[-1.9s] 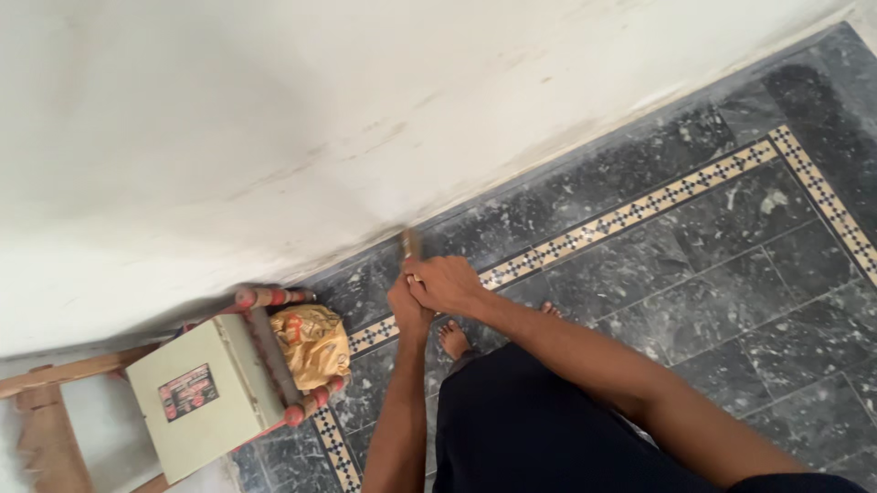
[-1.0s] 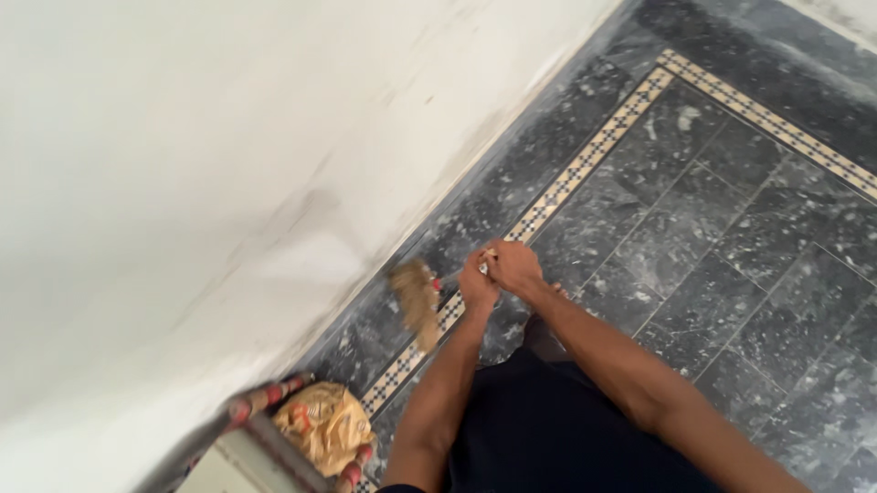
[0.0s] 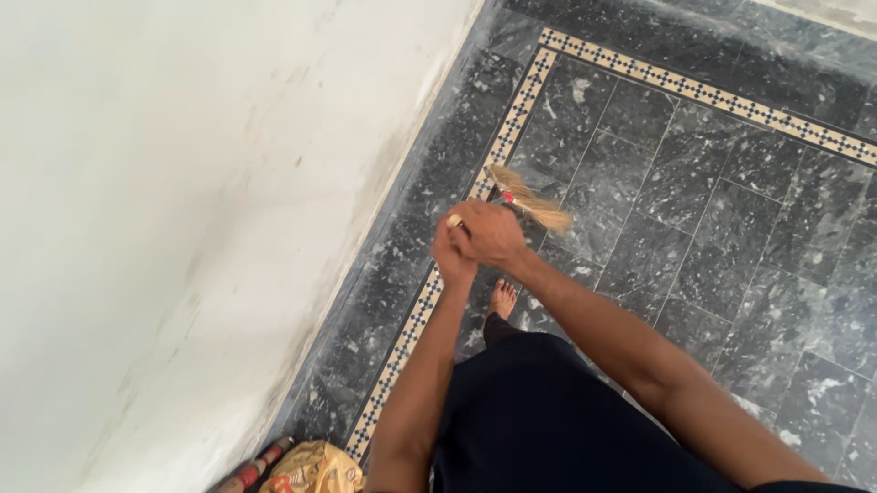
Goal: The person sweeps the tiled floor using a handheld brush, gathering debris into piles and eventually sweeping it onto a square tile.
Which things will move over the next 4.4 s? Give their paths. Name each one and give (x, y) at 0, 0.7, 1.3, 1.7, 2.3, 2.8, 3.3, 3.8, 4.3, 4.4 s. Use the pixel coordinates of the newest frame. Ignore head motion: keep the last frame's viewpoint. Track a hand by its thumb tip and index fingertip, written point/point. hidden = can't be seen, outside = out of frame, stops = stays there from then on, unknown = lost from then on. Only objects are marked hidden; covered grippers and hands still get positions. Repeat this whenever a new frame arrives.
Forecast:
straw broom with long handle: (517, 197) (366, 253) (413, 245) (456, 200) (540, 138) (422, 193) (384, 304) (426, 287) (517, 203) (560, 178)
left hand: (467, 223)/(458, 209) (411, 251)/(402, 241) (453, 236)/(454, 227) (510, 208)/(495, 191) (524, 199)/(519, 189) (447, 206)/(450, 205) (429, 271)/(422, 273) (485, 270)/(469, 259) (585, 212)/(566, 193) (612, 198)/(599, 177)
right hand: (456, 225)/(455, 214) (386, 246)/(395, 245) (459, 227)/(461, 226) (491, 189)/(492, 188) (496, 175)/(497, 168) (428, 192)/(432, 194) (425, 273)/(428, 270) (471, 257)/(472, 256) (559, 190)/(558, 188) (587, 173)/(587, 170)

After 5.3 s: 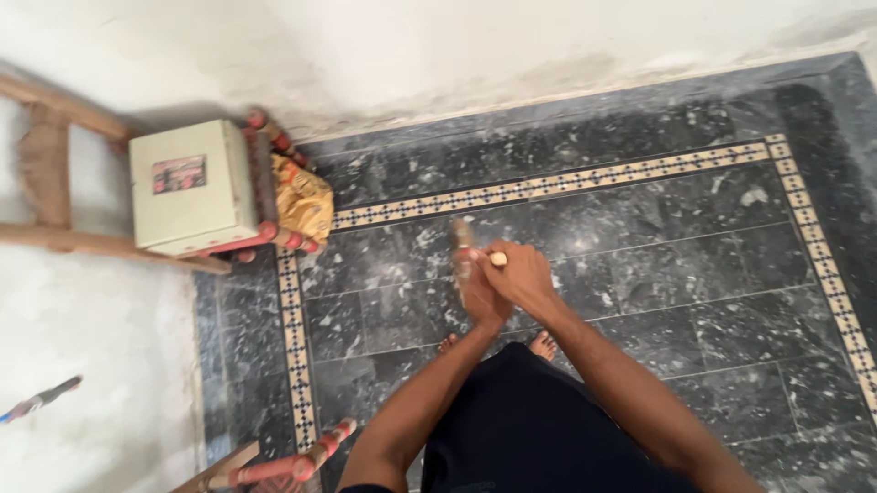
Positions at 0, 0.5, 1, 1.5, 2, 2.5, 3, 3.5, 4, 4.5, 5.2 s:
straw broom with long handle: (463, 244) (333, 279) (403, 269) (508, 241) (616, 216) (511, 216) (332, 286) (395, 301) (517, 294) (602, 243) (472, 175)
left hand: (511, 267)/(495, 252) (419, 265)/(405, 252) (483, 279)/(467, 258) (586, 275)/(567, 239) (620, 281)/(616, 250) (553, 266)/(522, 228) (440, 280)/(411, 254) (491, 329)/(469, 285) (604, 348)/(599, 293) (621, 302)/(627, 262) (476, 223)/(471, 188)
right hand: (474, 255)/(484, 254) (399, 256)/(405, 258) (462, 258)/(470, 257) (567, 241)/(572, 239) (607, 244)/(610, 232) (488, 209)/(506, 218) (403, 247)/(408, 254) (461, 277)/(469, 279) (572, 280)/(582, 292) (584, 241)/(603, 237) (453, 173)/(469, 185)

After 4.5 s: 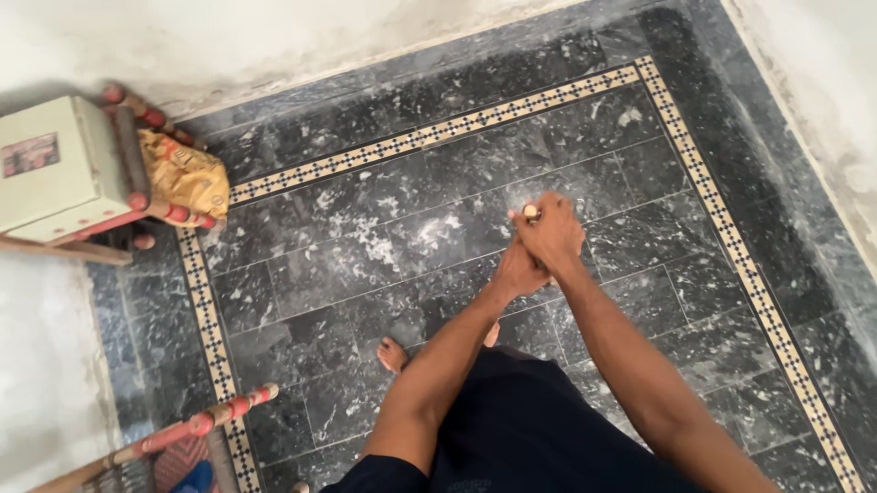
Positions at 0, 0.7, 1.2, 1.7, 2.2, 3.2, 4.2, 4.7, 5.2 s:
straw broom with long handle: (530, 212) (392, 168) (299, 243) (370, 230) (503, 191) (385, 228) (366, 236) (500, 208) (652, 223)
left hand: (560, 266)/(558, 227) (405, 214)/(393, 181) (394, 247)/(371, 217) (453, 232)/(439, 199) (571, 219)/(567, 185) (440, 207)/(424, 179) (435, 238)/(419, 206) (565, 237)/(561, 203) (608, 259)/(607, 233)
right hand: (511, 214)/(530, 207) (372, 170)/(393, 179) (357, 217)/(361, 218) (419, 199)/(426, 196) (534, 169)/(547, 171) (403, 168)/(421, 179) (399, 207)/(407, 207) (533, 186)/(539, 186) (587, 199)/(591, 205)

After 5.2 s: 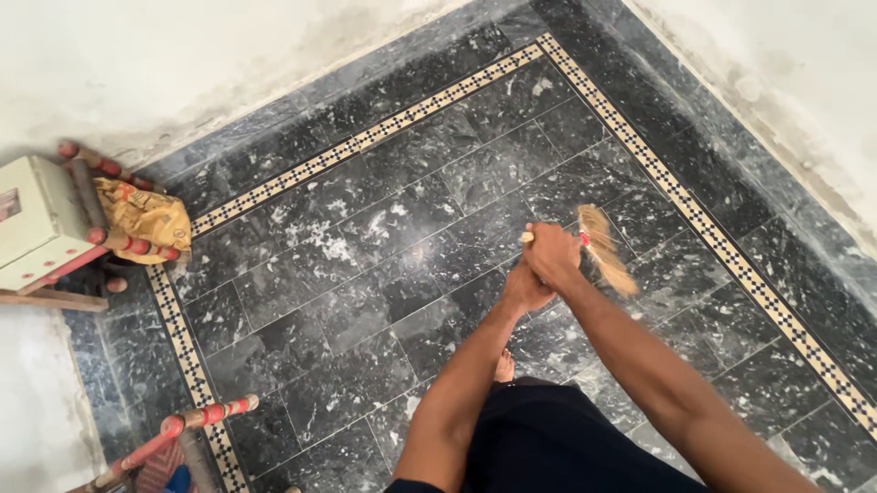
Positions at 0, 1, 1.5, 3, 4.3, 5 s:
straw broom with long handle: (593, 241) (267, 384) (316, 376) (542, 275) (292, 390) (435, 335)
left hand: (563, 283)/(557, 258) (337, 374)/(321, 349) (386, 368)/(374, 345) (528, 340)/(527, 314) (384, 379)/(367, 354) (510, 361)/(506, 330)
right hand: (526, 233)/(533, 236) (307, 346)/(308, 347) (351, 341)/(359, 341) (496, 292)/(506, 294) (348, 359)/(356, 357) (477, 325)/(483, 325)

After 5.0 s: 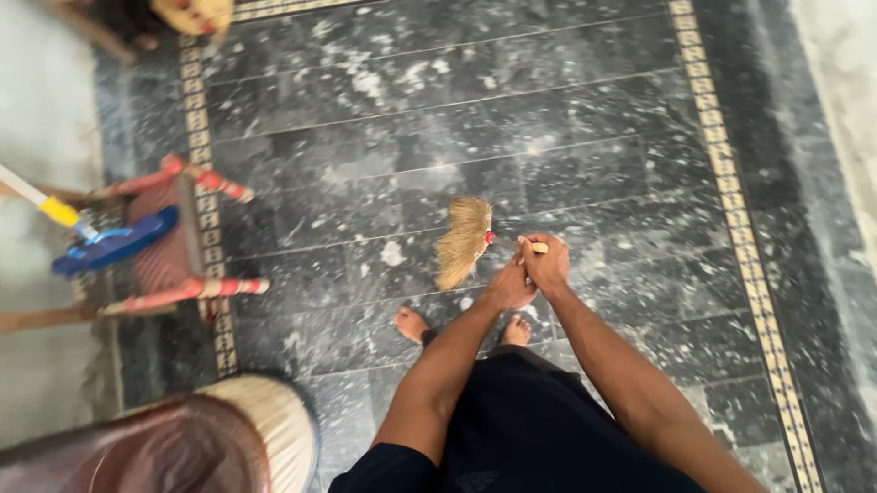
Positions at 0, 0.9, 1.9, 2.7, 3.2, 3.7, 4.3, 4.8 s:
straw broom with long handle: (474, 240) (615, 246) (308, 311) (445, 266) (563, 266) (661, 274) (425, 255) (293, 316)
left hand: (537, 284)/(541, 255) (566, 320)/(564, 296) (401, 316)/(383, 289) (531, 307)/(515, 265) (634, 331)/(626, 288) (607, 301)/(605, 283) (436, 296)/(430, 269) (399, 335)/(387, 309)
right hand: (523, 239)/(527, 242) (553, 271)/(556, 268) (373, 289)/(375, 287) (498, 261)/(504, 268) (614, 276)/(618, 278) (579, 257)/(588, 254) (396, 260)/(418, 260) (375, 295)/(377, 293)

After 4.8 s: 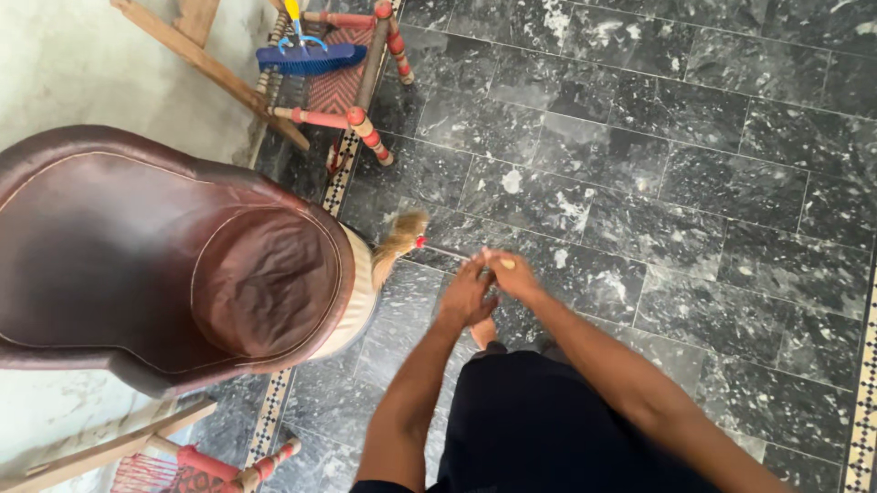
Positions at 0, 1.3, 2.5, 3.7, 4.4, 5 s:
straw broom with long handle: (408, 240) (628, 323) (500, 313) (594, 401) (784, 462) (497, 420)
left hand: (497, 300)/(496, 272) (713, 435)/(707, 376) (568, 366)/(556, 321) outside/(664, 445) outside/(686, 458) (606, 453)/(574, 400)
right hand: (488, 254)/(486, 254) (688, 362)/(680, 350) (558, 318)/(556, 320) (682, 451)/(675, 443) (701, 471)/(709, 460) (603, 415)/(596, 410)

